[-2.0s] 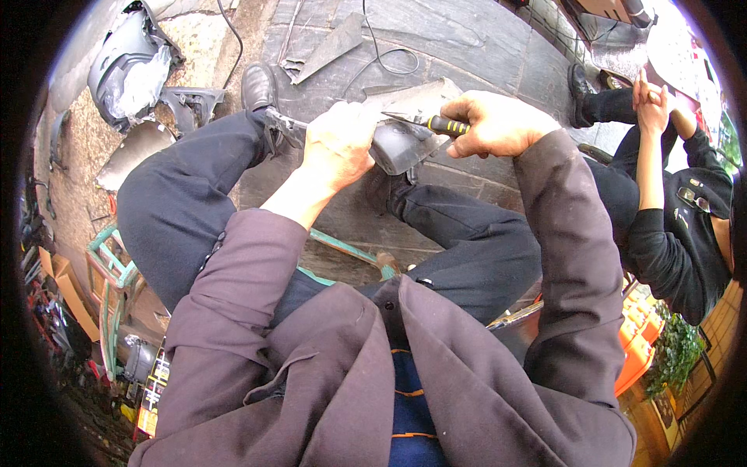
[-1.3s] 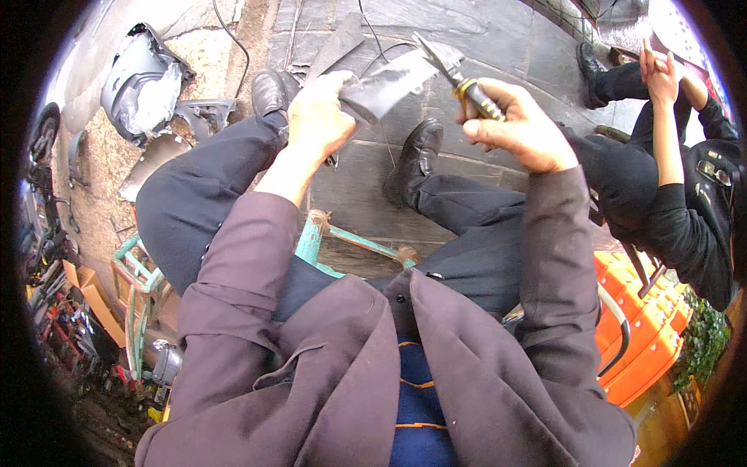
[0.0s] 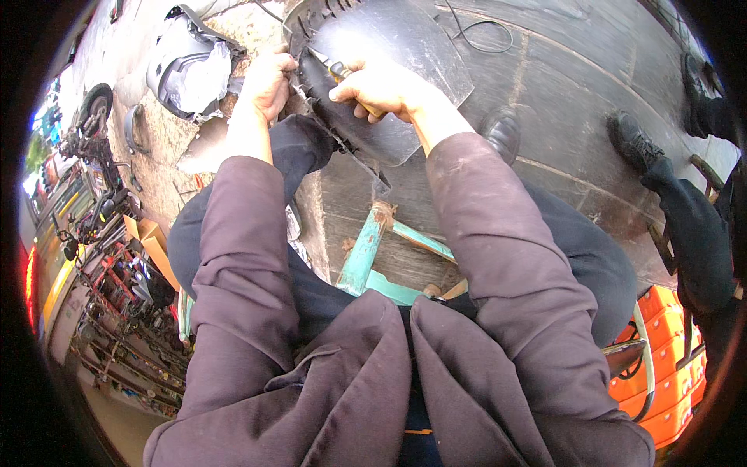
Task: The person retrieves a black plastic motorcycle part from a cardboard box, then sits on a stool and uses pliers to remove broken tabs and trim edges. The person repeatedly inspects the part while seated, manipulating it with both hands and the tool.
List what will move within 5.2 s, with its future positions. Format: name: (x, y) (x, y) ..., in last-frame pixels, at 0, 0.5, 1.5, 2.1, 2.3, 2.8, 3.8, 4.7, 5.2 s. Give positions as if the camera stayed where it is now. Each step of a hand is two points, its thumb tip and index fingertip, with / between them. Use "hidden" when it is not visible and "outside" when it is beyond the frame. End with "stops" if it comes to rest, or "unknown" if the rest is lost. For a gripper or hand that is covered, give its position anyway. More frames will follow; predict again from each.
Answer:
yellow and black needle-nose pliers: (341, 74) (345, 72) (351, 76) (354, 70) (355, 69) (355, 70) (370, 56) (363, 48) (360, 57)
left hand: (290, 63)/(299, 41) (290, 29)/(302, 27) (308, 51)/(315, 44) (310, 52)/(321, 38) (327, 48)/(332, 39) (330, 57)/(339, 46) (335, 52)/(338, 50) (333, 54)/(341, 47) (334, 52)/(342, 45)
right hand: (333, 96)/(341, 91) (334, 91)/(342, 89) (342, 94)/(349, 90) (350, 92)/(357, 86) (351, 92)/(359, 87) (352, 96)/(362, 90) (388, 69)/(375, 51) (386, 54)/(371, 41) (374, 71)/(367, 50)

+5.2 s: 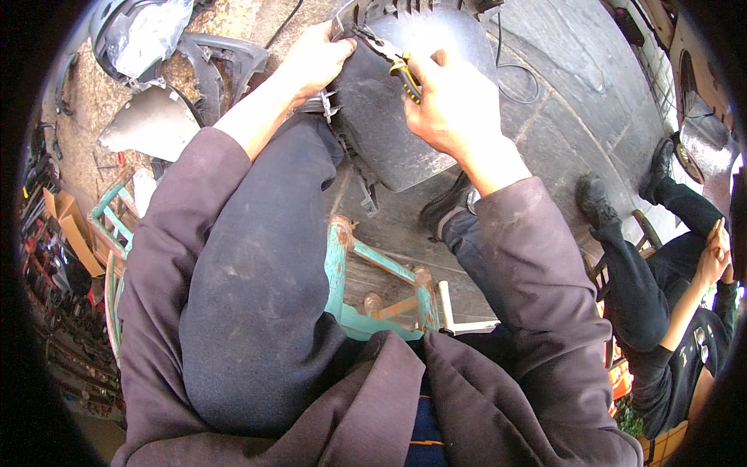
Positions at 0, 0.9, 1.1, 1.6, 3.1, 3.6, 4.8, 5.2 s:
yellow and black needle-nose pliers: (400, 67) (414, 88) (420, 92) (414, 61) (395, 89) (411, 95) (394, 86) (391, 89)
right hand: (411, 91)/(413, 62) (420, 114)/(422, 93) (424, 121)/(429, 94) (446, 76)/(438, 61) (435, 79)/(399, 99) (412, 134)/(414, 118) (402, 121)/(407, 101) (393, 122)/(402, 99)

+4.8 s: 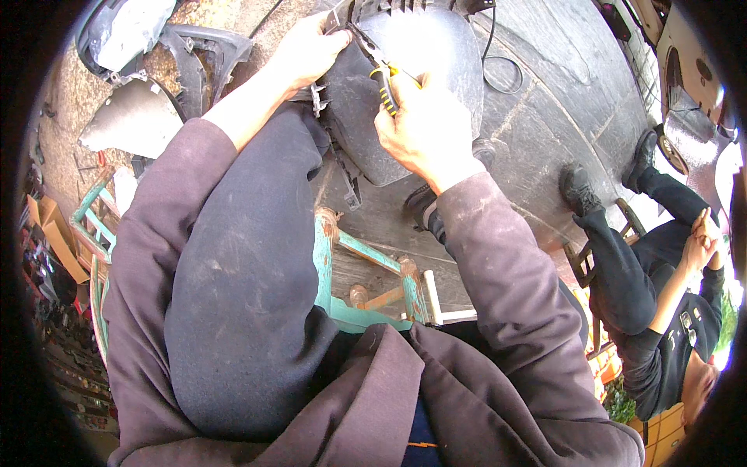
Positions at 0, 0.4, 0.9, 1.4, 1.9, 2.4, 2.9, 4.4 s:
yellow and black needle-nose pliers: (383, 74) (379, 77) (375, 79) (373, 75) (380, 86) (396, 85) (390, 80) (384, 101)
left hand: (350, 34)/(350, 32) (352, 34)/(353, 31) (345, 36)/(349, 33) (346, 36)/(349, 34) (358, 42)/(362, 36) (349, 53)/(361, 33) (334, 9)/(356, 15) (331, 21)/(350, 27)
right hand: (391, 109)/(396, 89) (382, 110)/(391, 87) (373, 113)/(388, 85) (390, 86)/(376, 95) (387, 103)/(371, 113) (399, 120)/(409, 96) (392, 110)/(398, 90) (383, 115)/(367, 132)

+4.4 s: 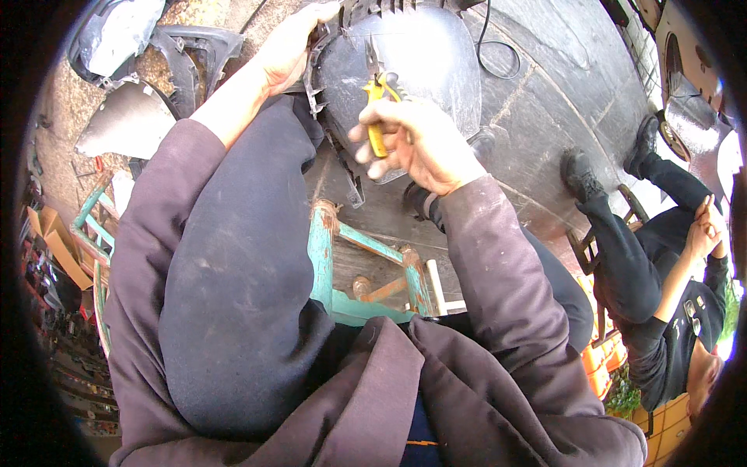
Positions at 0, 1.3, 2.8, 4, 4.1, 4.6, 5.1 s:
black plastic motorcycle panel: (397, 82) (397, 84) (398, 81) (402, 103) (403, 103) (409, 73) (457, 86)
yellow and black needle-nose pliers: (377, 89) (363, 78) (375, 66) (403, 53) (403, 53) (387, 82) (406, 144)
left hand: (321, 11)/(340, 16) (320, 7)/(341, 9) (320, 8)/(330, 6) (357, 28)/(357, 22) (358, 27)/(357, 21) outside (433, 37)/(413, 30)
right hand: (376, 103)/(361, 121) (347, 101)/(352, 99) (378, 101)/(390, 81) (420, 58)/(417, 28) (419, 55)/(416, 25) (383, 113)/(410, 88) (381, 191)/(398, 159)

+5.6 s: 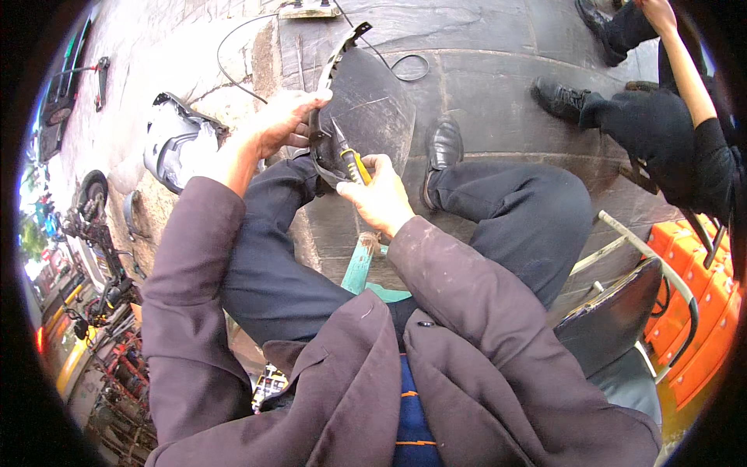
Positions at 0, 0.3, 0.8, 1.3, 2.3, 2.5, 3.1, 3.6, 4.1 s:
black plastic motorcycle panel: (364, 107) (374, 120) (377, 118) (378, 119) (358, 131) (360, 120) (352, 130) (353, 125) (355, 116)
yellow and black needle-nose pliers: (349, 155) (362, 179) (353, 175) (349, 173) (393, 171) (401, 171) stops
left hand: (328, 95)/(324, 105) (340, 120)/(333, 127) (343, 137)/(336, 134) (345, 141)/(337, 134) (329, 133)/(324, 132) (331, 135)/(329, 134) (335, 130)/(330, 132) (353, 134)/(331, 128) (354, 131)/(331, 121)
right hand: (342, 186)/(368, 162) (352, 209)/(379, 187) (346, 205)/(368, 180) (346, 203)/(366, 185) (374, 161)/(383, 135) (350, 159)/(339, 143) (354, 147)/(335, 134) (356, 132)/(355, 133) (357, 140)/(349, 133)

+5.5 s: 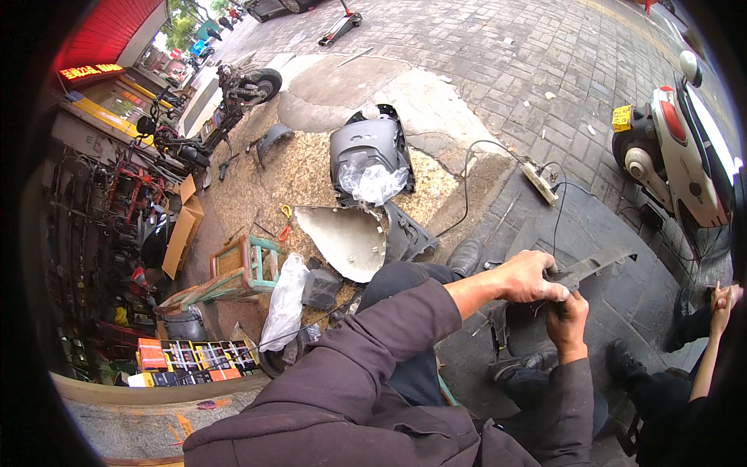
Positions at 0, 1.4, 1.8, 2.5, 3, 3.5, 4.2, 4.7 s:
black plastic motorcycle panel: (558, 292) (571, 251) (576, 247) (545, 279) (540, 327) (539, 326) (537, 324) (534, 310)
left hand: (561, 297)/(549, 276) (493, 172)/(515, 167) (491, 186)/(520, 185) (546, 281)/(544, 258) (543, 324)/(544, 309) (542, 325)/(547, 309) (541, 321)/(548, 308) (551, 305)/(551, 298)
right hand: (550, 298)/(551, 289) (623, 286)/(616, 281) (628, 290)/(622, 280) (601, 291)/(601, 278) (596, 288)/(596, 277) (586, 291)/(583, 280) (572, 300)/(574, 285) (559, 291)/(570, 277)

